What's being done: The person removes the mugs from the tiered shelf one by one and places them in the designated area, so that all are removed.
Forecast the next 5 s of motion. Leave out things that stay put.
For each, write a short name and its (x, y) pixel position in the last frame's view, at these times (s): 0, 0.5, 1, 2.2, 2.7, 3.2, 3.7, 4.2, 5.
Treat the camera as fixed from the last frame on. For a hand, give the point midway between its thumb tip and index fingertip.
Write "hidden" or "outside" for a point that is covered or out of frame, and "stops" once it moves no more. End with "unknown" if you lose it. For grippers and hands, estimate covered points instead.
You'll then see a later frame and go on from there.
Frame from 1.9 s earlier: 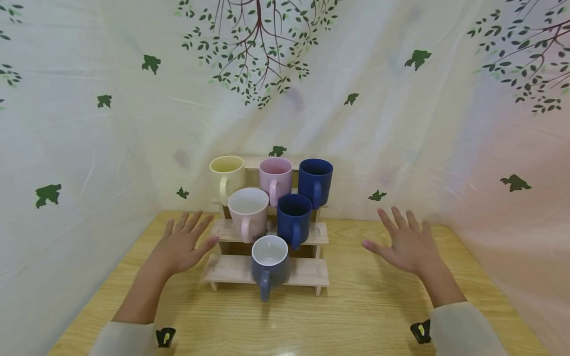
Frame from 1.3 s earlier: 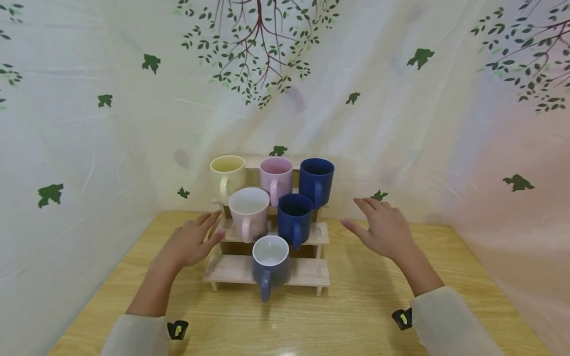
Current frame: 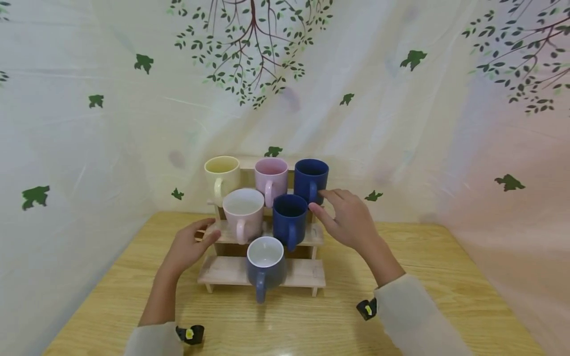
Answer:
dark blue mug: (311, 179) (311, 179) (311, 180) (318, 185) (329, 188) (361, 189) (385, 203) (399, 220) (404, 224)
right hand: (316, 201) (310, 201) (311, 193) (332, 191) (348, 193) (377, 196) (399, 211) (410, 224) (415, 235)

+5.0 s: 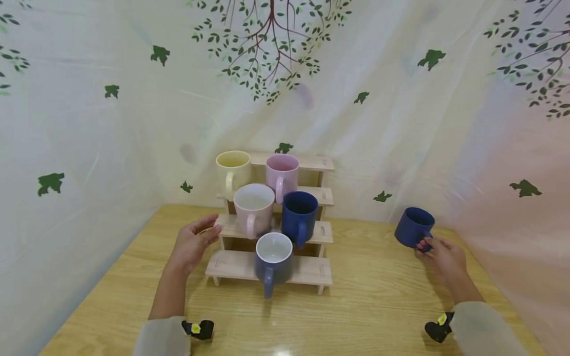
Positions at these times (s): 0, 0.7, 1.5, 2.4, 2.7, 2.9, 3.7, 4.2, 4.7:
right hand: (425, 238) (426, 239) (434, 236) (391, 187) (364, 180) (343, 182) (295, 185) (284, 186) (281, 182)

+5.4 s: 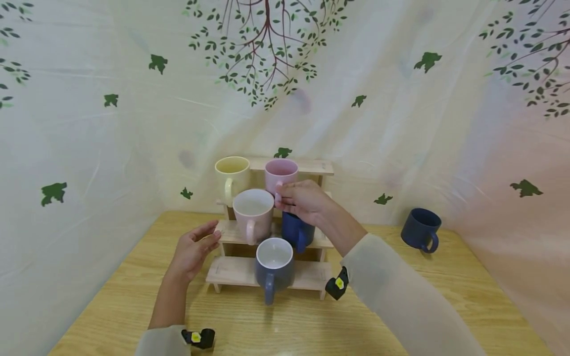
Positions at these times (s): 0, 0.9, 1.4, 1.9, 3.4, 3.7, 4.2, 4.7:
pink mug with pink interior: (281, 178) (282, 177) (283, 167) (303, 157) (376, 195) (383, 205) (386, 221) (387, 226)
right hand: (275, 189) (276, 184) (283, 175) (310, 167) (391, 204) (394, 213) (398, 225) (399, 230)

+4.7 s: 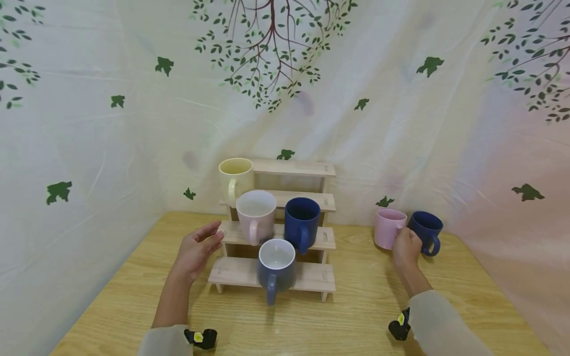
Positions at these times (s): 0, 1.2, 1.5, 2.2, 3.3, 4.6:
right hand: (401, 232) (398, 232) (400, 233) (406, 234) (353, 179) (248, 191)

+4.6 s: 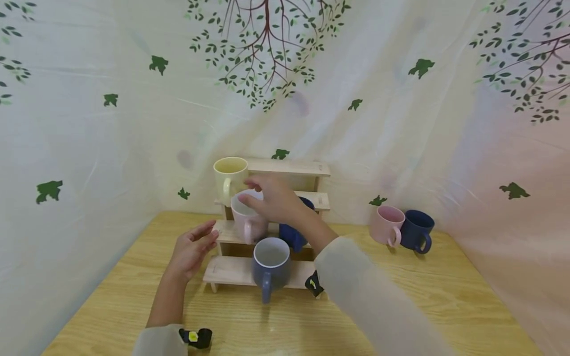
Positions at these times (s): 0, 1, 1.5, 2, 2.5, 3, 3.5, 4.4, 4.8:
pale yellow mug: (231, 177) (230, 176) (230, 176) (230, 176) (231, 176) (226, 174) (229, 163) (284, 144) (324, 144)
right hand: (243, 191) (223, 195) (223, 195) (221, 192) (221, 186) (223, 183) (231, 174) (293, 157) (332, 159)

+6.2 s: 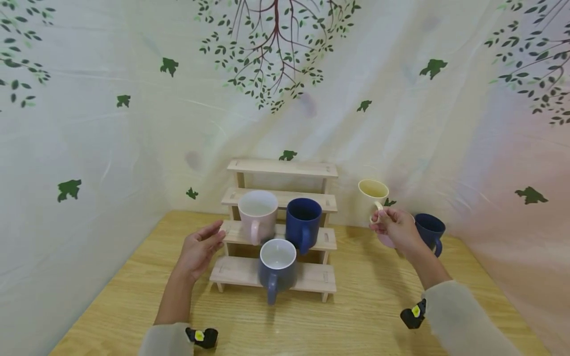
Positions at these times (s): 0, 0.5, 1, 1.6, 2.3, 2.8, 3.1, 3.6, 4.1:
pale yellow mug: (371, 202) (365, 217) (365, 223) stops
right hand: (376, 214) (372, 229) (369, 235) (371, 237) (375, 227) (350, 230) (329, 237) (310, 241) (308, 237)

